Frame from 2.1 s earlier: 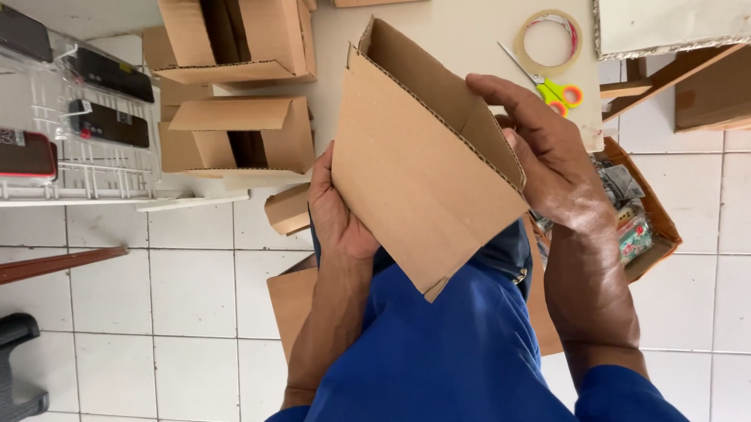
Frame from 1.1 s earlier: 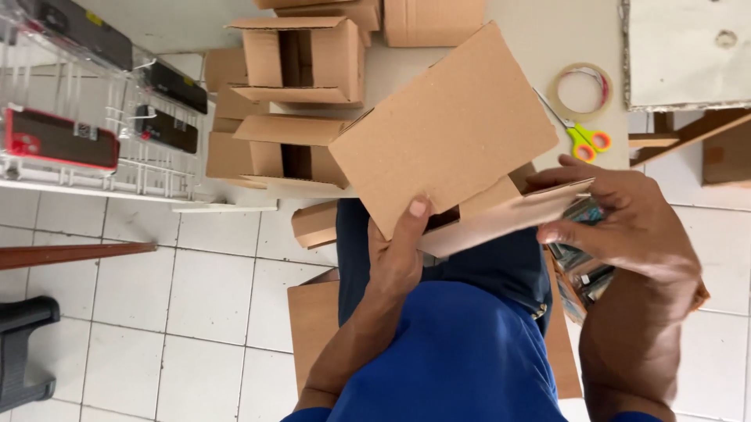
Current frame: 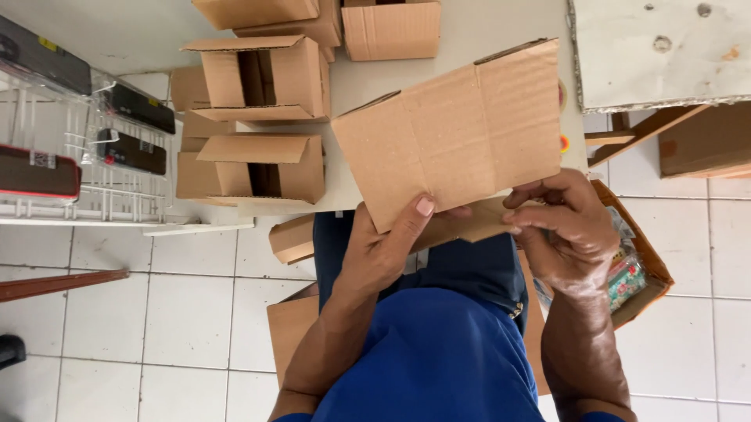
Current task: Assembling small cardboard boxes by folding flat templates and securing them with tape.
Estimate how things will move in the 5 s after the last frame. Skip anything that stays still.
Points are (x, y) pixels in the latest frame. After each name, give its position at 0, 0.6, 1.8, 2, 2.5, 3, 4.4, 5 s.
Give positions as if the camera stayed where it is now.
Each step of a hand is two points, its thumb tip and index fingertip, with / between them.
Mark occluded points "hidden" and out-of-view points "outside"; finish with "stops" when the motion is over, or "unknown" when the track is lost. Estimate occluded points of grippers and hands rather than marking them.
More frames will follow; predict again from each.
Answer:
brown cardboard box template: (455, 143) (452, 153) (472, 257) (475, 237) (478, 229) (479, 232) (473, 216) (479, 222)
left hand: (426, 207)/(434, 186) (411, 196)/(435, 175) (460, 184)/(453, 177) (459, 173)/(463, 161) (451, 166)/(486, 103) (453, 174)/(488, 139) (440, 155)/(467, 109) (435, 201)/(495, 193)
right hand: (505, 223)/(509, 219) (500, 208)/(508, 198) (576, 215)/(596, 197) (568, 232)/(583, 225) (556, 239)/(570, 230) (551, 231)/(569, 222) (554, 225)/(562, 212) (542, 212)/(542, 173)

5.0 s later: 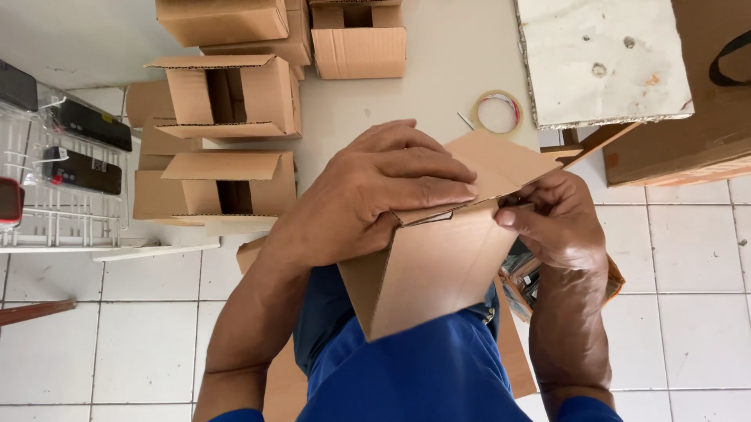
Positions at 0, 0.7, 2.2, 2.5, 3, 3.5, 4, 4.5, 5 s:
brown cardboard box template: (452, 229) (452, 219) (424, 154) (438, 202) (433, 206) (432, 174) (430, 192) (448, 196) (447, 195)
left hand: (411, 209)/(467, 201) (437, 215)/(448, 216) (372, 178)/(372, 160) (363, 193)/(364, 175) (354, 184)/(362, 171) (336, 146)/(351, 117) (342, 102)/(353, 100) (336, 118)/(349, 120) (336, 128)/(348, 130)
right hand: (509, 219)/(508, 182) (505, 203)/(508, 157) (433, 256)/(440, 215) (427, 275)/(409, 244) (428, 270)/(397, 245) (483, 221)/(473, 193) (564, 220)/(570, 197) (615, 288)/(621, 235) (607, 266)/(620, 223)

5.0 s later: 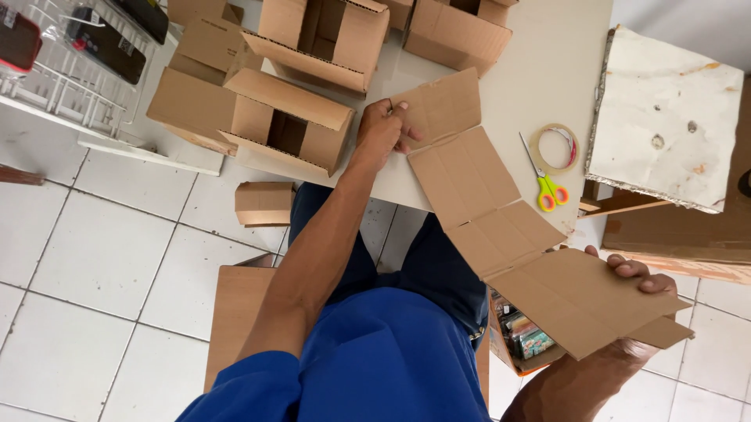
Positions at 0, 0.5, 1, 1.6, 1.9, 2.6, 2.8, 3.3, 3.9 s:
brown cardboard box template: (493, 213) (475, 221) (469, 187) (438, 184) (440, 193) (439, 192) (434, 195) (447, 208) (474, 218)
left hand: (401, 107)/(409, 114) (404, 120)/(380, 91) (430, 152)/(439, 119) (422, 148)/(427, 139) (430, 160)/(436, 151) (379, 110)/(424, 137) (394, 132)/(412, 149) (429, 193)/(433, 183) (346, 320)/(341, 320)
right hand: (624, 329)/(651, 294) (618, 318)/(619, 288) (534, 194)/(533, 176) (518, 159)/(499, 154) (461, 152)/(473, 116) (466, 164)/(460, 143) (459, 171)/(462, 148) (493, 158)/(540, 141) (595, 158)/(606, 150)

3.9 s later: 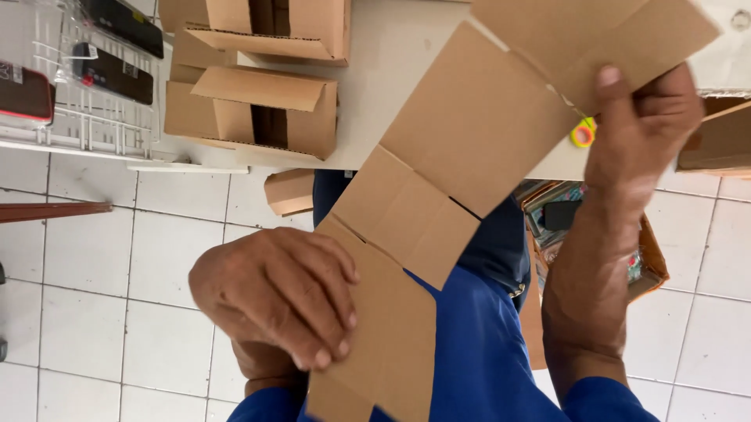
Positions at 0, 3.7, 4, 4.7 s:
brown cardboard box template: (446, 188) (417, 213) (435, 215) (490, 237)
right hand: (610, 76)/(623, 61) (680, 193)/(687, 168) (672, 191)/(680, 169) (650, 180)/(670, 175)

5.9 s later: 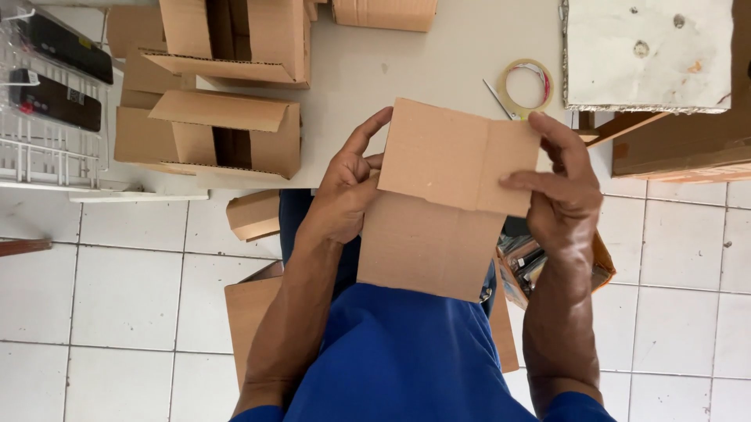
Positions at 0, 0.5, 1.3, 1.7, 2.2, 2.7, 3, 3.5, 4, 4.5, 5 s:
brown cardboard box template: (444, 199) (426, 209) (421, 196) (418, 195) (409, 193) (406, 181) (406, 180) (421, 172) (434, 169) (425, 180) (412, 174)
left hand: (394, 174)/(385, 112) (354, 175)/(365, 150) (396, 185)/(368, 144) (399, 185)/(388, 171) (379, 192)/(379, 181) (378, 196)/(379, 178) (367, 193)/(367, 171) (370, 195)/(372, 177) (361, 180)/(376, 173) (369, 191)/(382, 190) (371, 207)/(374, 194)
right hand: (523, 166)/(503, 180) (469, 175)/(461, 176) (445, 186)/(460, 165) (437, 186)/(456, 168) (469, 167)/(457, 150) (455, 167)/(468, 137) (468, 179)/(437, 191) (424, 215)/(478, 169) (431, 229)/(456, 203) (434, 221)/(454, 208) (439, 215)/(452, 204)

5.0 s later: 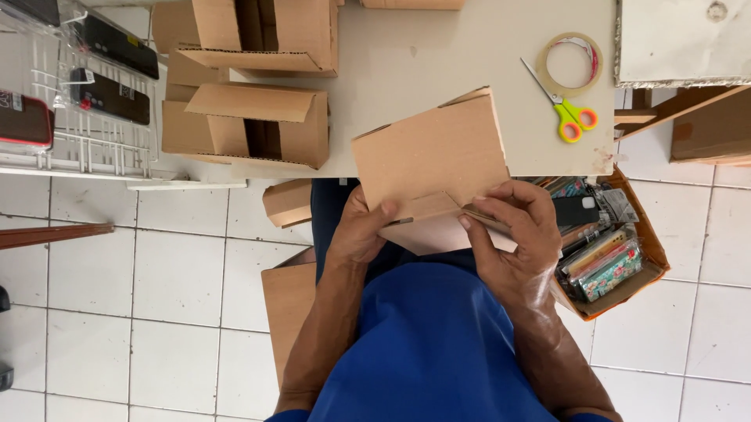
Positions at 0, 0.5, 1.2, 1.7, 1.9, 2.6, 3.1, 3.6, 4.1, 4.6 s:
brown cardboard box template: (434, 170) (428, 170) (426, 168) (419, 149) (430, 153) (470, 178) (463, 197) (435, 226) (393, 232) (374, 152)
left hand: (392, 204)/(396, 191) (415, 223)/(403, 178) (415, 206)/(401, 168) (349, 158)/(362, 144) (362, 161)/(374, 150) (388, 187)/(396, 175) (360, 213)/(377, 186) (309, 216)/(343, 192) (241, 237)/(314, 193) (311, 176)/(327, 153)
right hand: (462, 213)/(475, 201) (450, 217)/(536, 160) (454, 212)/(464, 198) (453, 228)/(458, 219) (453, 214)/(471, 197) (455, 245)/(442, 254) (409, 312)/(400, 306) (419, 355)/(405, 355) (529, 294)/(593, 220) (461, 302)/(511, 218)

